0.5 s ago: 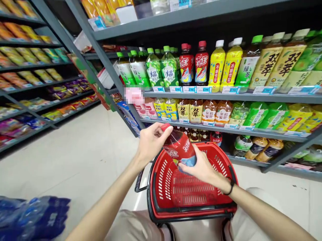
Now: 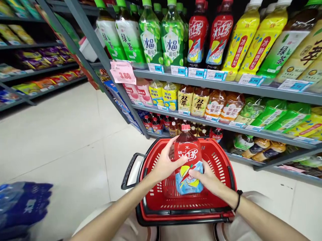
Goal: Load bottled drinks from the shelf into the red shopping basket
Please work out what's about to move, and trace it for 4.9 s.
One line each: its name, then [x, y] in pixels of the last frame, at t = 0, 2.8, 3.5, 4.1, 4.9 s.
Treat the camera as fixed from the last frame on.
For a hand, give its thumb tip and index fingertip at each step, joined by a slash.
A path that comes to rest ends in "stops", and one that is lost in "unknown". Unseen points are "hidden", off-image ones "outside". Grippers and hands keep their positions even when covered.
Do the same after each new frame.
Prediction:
iced tea bottle with red and blue label: [188, 163] [204, 169] [185, 152] stops
left hand: [188, 158]/[181, 137] [203, 188]/[201, 152] [184, 151]/[171, 131] [184, 150]/[174, 133] [186, 149]/[184, 142]

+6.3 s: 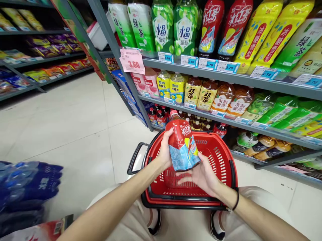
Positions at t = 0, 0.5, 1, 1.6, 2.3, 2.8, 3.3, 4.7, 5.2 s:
iced tea bottle with red and blue label: [182, 143] [178, 148] [179, 147] [182, 147] [185, 150] [195, 158] [199, 156] [199, 162] [199, 162]
left hand: [174, 128]/[183, 131] [162, 120]/[186, 124] unknown
right hand: [198, 151]/[183, 155] [184, 171]/[193, 157] [187, 168]/[193, 152] [192, 161]/[186, 156] [216, 150]/[216, 150] [226, 155]/[225, 156] [232, 157]/[230, 158] unknown

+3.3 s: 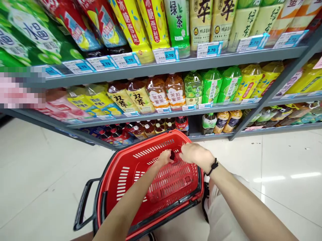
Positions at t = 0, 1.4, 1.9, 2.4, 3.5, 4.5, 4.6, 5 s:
iced tea bottle with red and blue label: hidden [121, 136] [110, 139] [93, 143] [104, 186] [102, 196] [107, 196] [116, 199]
left hand: [176, 156]/[173, 153] [125, 132]/[109, 129] unknown

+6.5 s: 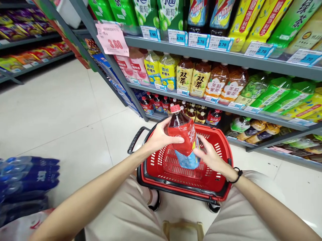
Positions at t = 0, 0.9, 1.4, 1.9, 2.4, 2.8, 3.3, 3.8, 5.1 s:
left hand: [185, 141]/[183, 121] [171, 118]/[177, 121] [169, 111]/[177, 115] [157, 108]/[175, 112] [156, 108]/[175, 112] [166, 111]/[170, 119] [168, 111]/[173, 115] [171, 120]/[175, 115] [187, 142]/[184, 115]
right hand: [191, 148]/[190, 135] [204, 133]/[186, 151] [192, 146]/[184, 137] [184, 160]/[193, 131] [187, 157]/[188, 136] [201, 143]/[184, 145] [193, 141]/[181, 145] [198, 143]/[179, 159] [198, 141]/[183, 150]

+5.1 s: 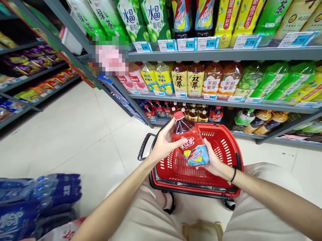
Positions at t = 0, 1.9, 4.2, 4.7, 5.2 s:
left hand: [189, 141]/[183, 116] [198, 144]/[190, 140] unknown
right hand: [201, 139]/[189, 150] [211, 138]/[212, 135] unknown

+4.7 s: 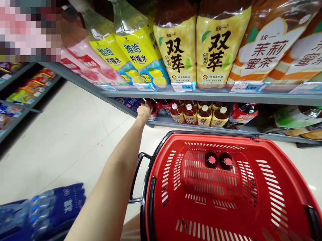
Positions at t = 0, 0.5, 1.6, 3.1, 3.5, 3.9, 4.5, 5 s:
iced tea bottle with red and blue label: [150, 110] [142, 111] outside outside outside outside outside outside
left hand: [152, 107]/[145, 103] [140, 111]/[132, 115] unknown

